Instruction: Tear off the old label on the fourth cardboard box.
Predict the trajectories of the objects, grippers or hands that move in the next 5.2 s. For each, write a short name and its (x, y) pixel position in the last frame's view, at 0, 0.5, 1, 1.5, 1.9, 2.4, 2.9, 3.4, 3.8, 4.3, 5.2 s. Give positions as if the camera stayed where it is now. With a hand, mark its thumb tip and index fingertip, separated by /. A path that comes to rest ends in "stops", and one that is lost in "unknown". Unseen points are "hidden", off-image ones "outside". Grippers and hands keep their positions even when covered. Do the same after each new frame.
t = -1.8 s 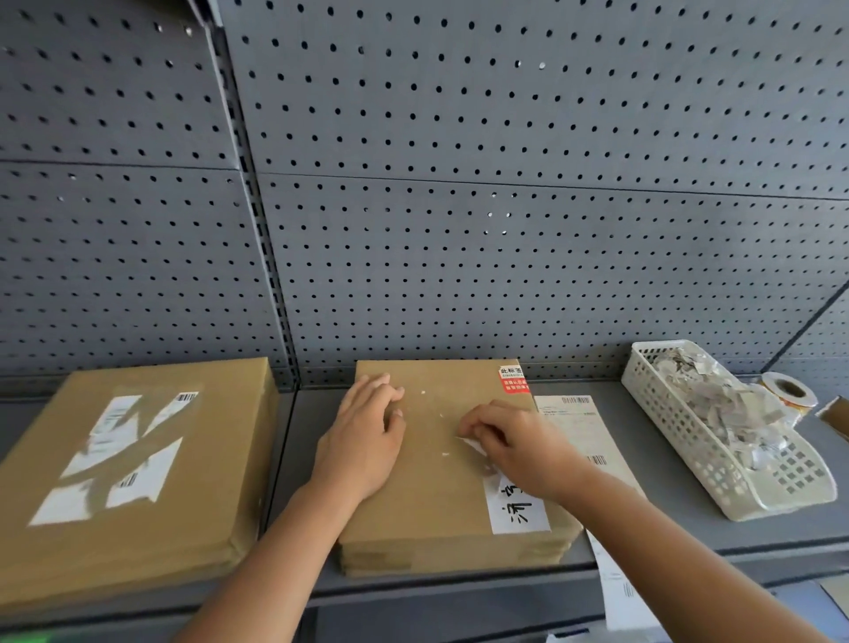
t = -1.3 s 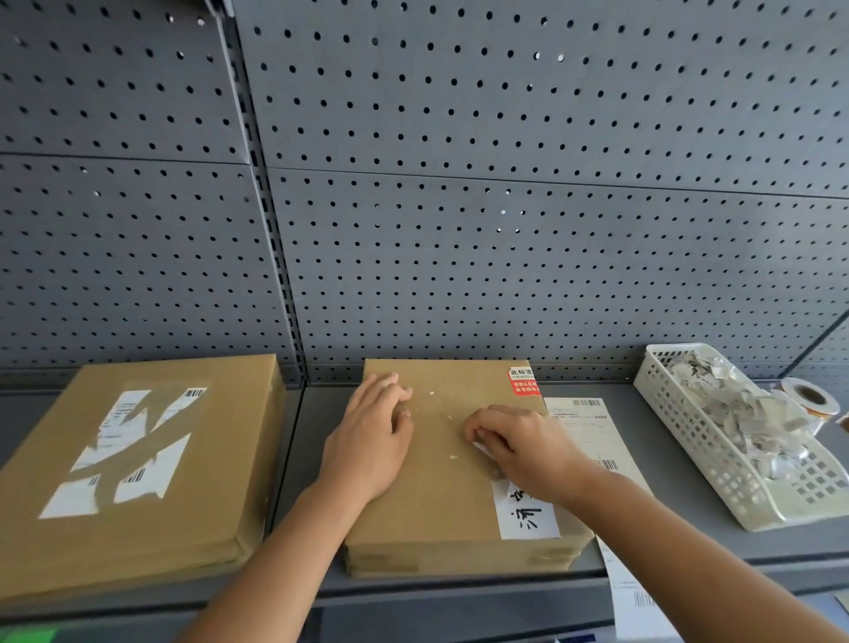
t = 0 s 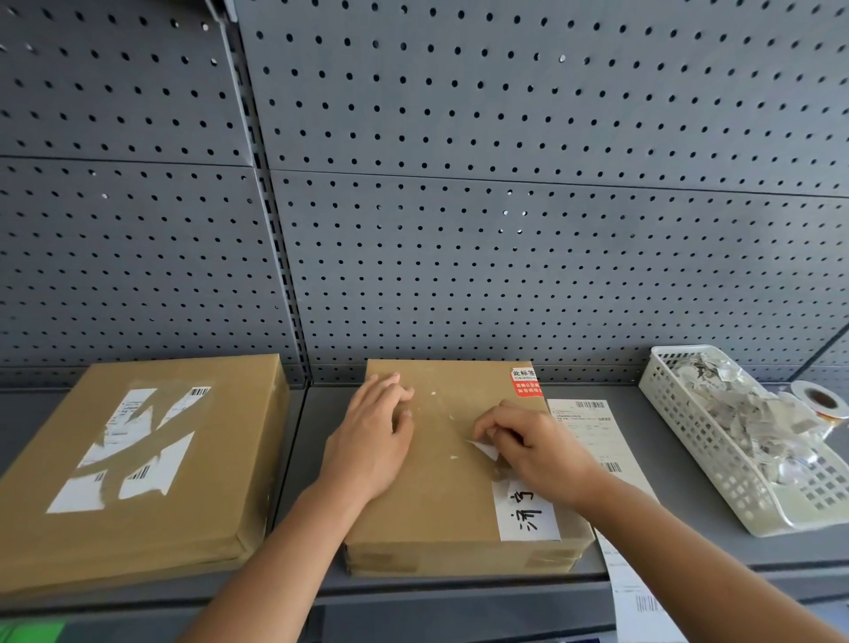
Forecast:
right hand: (497, 433)/(479, 444) (500, 460)/(508, 450) (498, 452)/(506, 448) (508, 459)/(504, 458) (500, 452)/(500, 457) (501, 457)/(499, 444) (497, 456)/(499, 449) (503, 450)/(506, 450) (499, 454)/(500, 458) (498, 454)/(498, 449) (501, 447)/(497, 455)

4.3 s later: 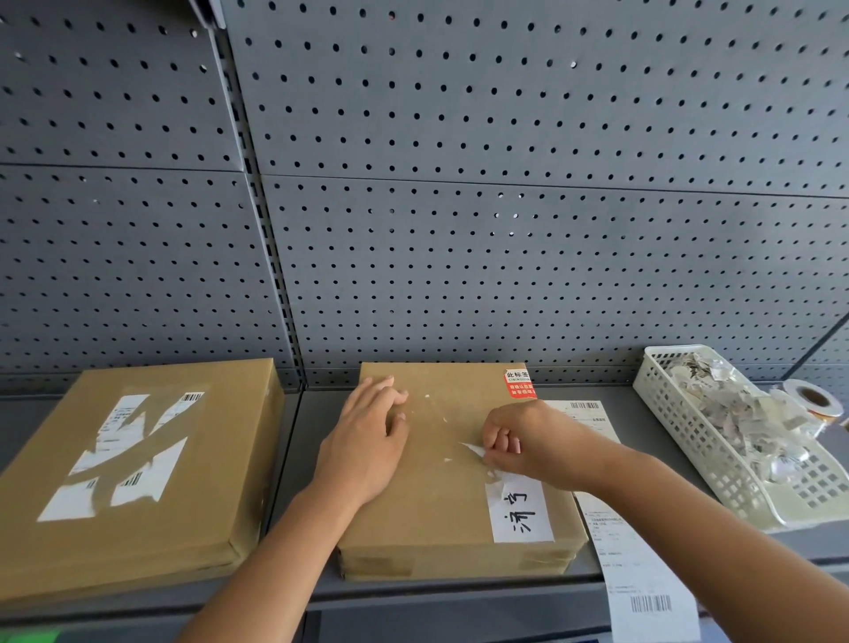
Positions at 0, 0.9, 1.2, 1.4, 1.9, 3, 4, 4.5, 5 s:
right hand: (491, 455)/(492, 451) (494, 449)/(491, 456) (496, 450)/(495, 449) (499, 446)/(496, 447) (500, 446)/(497, 444) (510, 431)/(490, 438) (486, 434)/(466, 441) (489, 441)/(472, 456) (476, 432)/(459, 440)

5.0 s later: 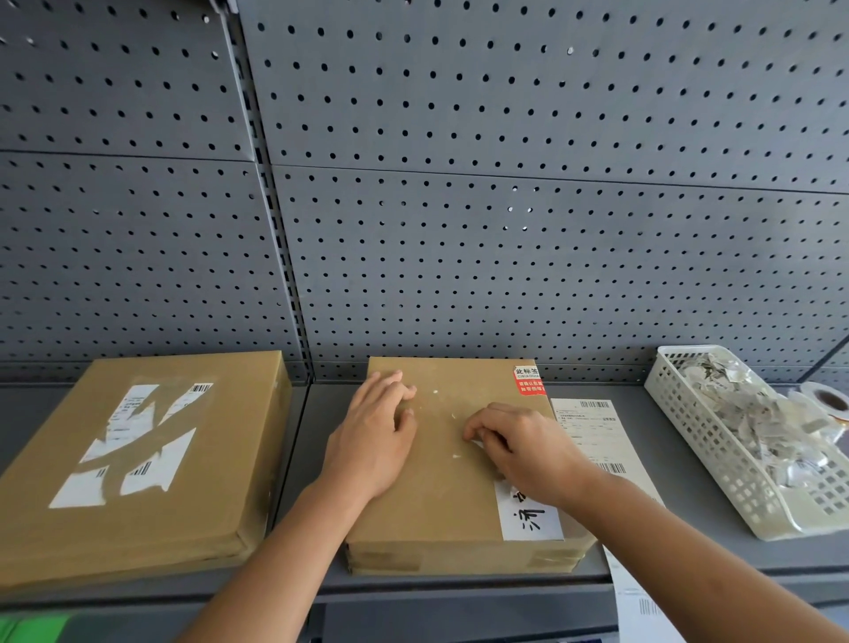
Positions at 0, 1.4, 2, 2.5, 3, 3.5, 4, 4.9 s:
torn white old label scrap: (478, 443) (482, 446) (489, 451) (487, 449) (487, 448) (489, 449) (491, 449) (585, 440)
right hand: (485, 430)/(468, 438) (494, 435)/(472, 446) (502, 436)/(482, 448) (509, 438)/(488, 449) (503, 445)/(492, 448) (485, 434)/(479, 440) (509, 434)/(504, 442) (585, 428)/(581, 424)

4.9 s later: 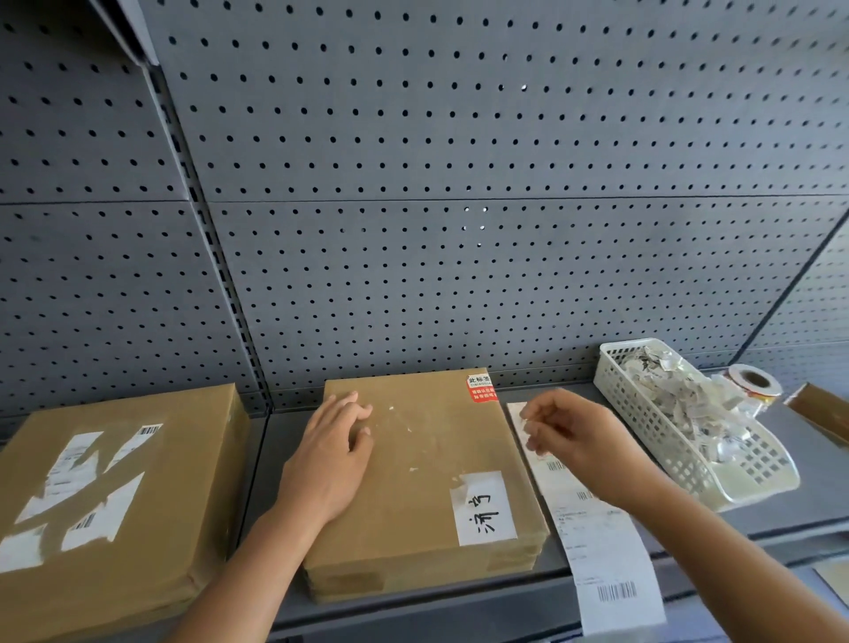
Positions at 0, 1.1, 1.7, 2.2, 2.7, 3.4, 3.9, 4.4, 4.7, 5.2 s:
right hand: (533, 428)/(529, 425) (740, 403)/(735, 402) (740, 408)/(729, 407) (755, 398)/(735, 393) (764, 389)/(752, 404) (747, 413)/(736, 419) (721, 427)/(715, 425) (718, 433)/(709, 424) (720, 436)/(723, 423) (750, 426)/(740, 423)

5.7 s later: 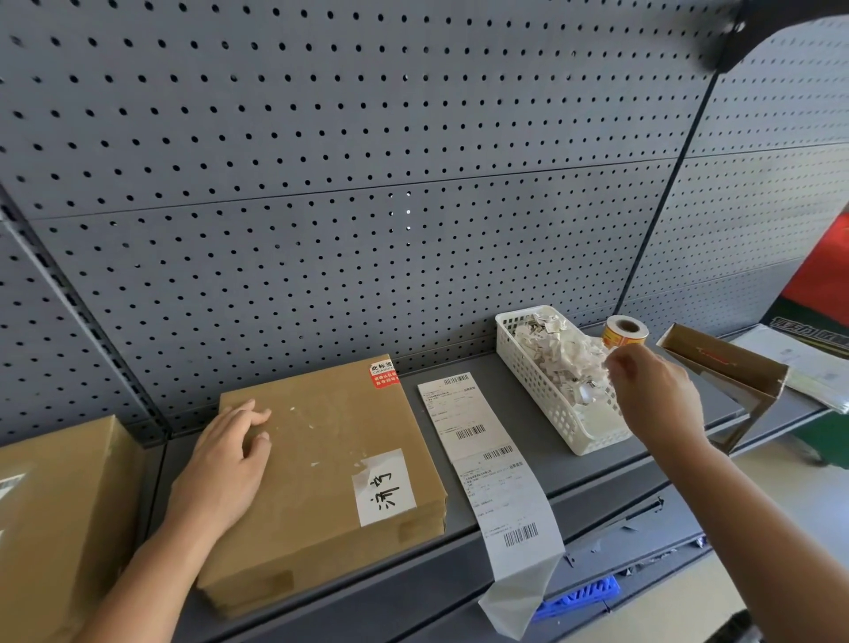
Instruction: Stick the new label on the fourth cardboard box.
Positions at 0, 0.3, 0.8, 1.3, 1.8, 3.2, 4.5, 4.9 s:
new white barcode shipping label: (509, 506) (509, 506) (501, 497) (507, 464) (496, 440) (478, 456) (498, 441) (508, 391)
long white label backing strip: (520, 590) (520, 590) (517, 591) (539, 565) (505, 540) (472, 541) (477, 527) (467, 494)
left hand: (261, 431)/(270, 411) (257, 422)/(263, 402) (341, 441)/(352, 419) (427, 433)/(438, 417) (443, 382)/(447, 383) (449, 395)/(442, 391) (473, 388)/(474, 385) (474, 399)/(473, 396)
right hand: (613, 359)/(613, 364) (566, 404)/(553, 395) (481, 506)/(509, 437) (522, 422)/(512, 395) (529, 409)/(514, 374) (465, 415)/(453, 397) (514, 390)/(509, 388) (564, 333)/(554, 330)

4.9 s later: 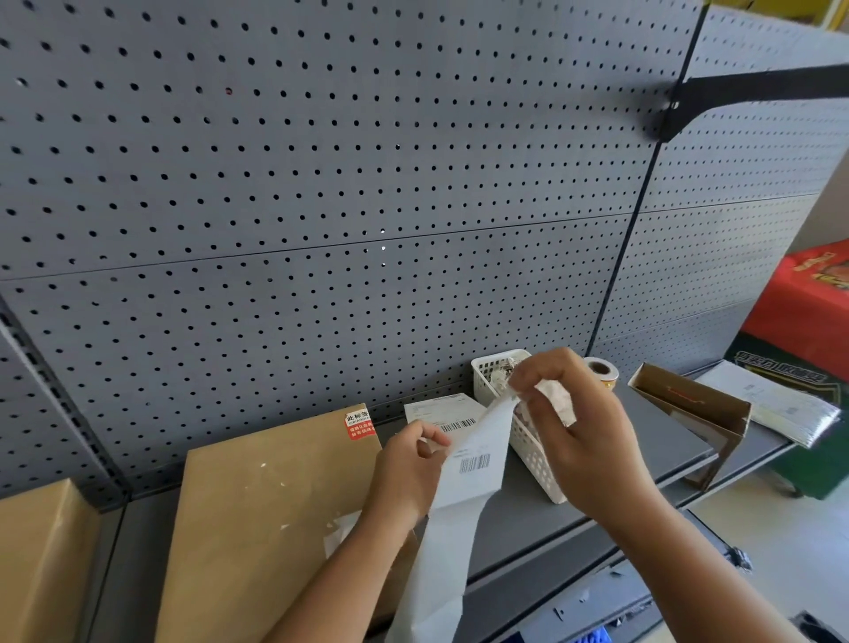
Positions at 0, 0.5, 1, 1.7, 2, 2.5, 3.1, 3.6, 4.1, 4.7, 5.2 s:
new white barcode shipping label: (478, 451) (531, 372) (503, 364) (332, 472) (283, 483) (284, 493) (288, 497) (289, 503) (283, 509) (281, 504) (272, 510)
long white label backing strip: (443, 554) (465, 535) (490, 538) (461, 512) stops
left hand: (449, 451)/(449, 448) (449, 466)/(447, 462) (433, 447)/(441, 451) (310, 429)/(320, 434) (225, 450)/(243, 452) (237, 476)/(249, 472) (252, 484)/(245, 486) (255, 482)/(237, 453) (268, 478)/(262, 435) (262, 485)/(240, 439) (255, 495)/(244, 450)
right hand: (530, 390)/(520, 389) (581, 328)/(575, 318) (577, 305)/(581, 295) (354, 388)/(323, 379) (346, 381)/(328, 364) (323, 471)/(318, 483) (324, 465)/(322, 442) (332, 454)/(327, 448) (272, 481)/(276, 444) (287, 473)/(301, 430) (274, 502)/(286, 452)

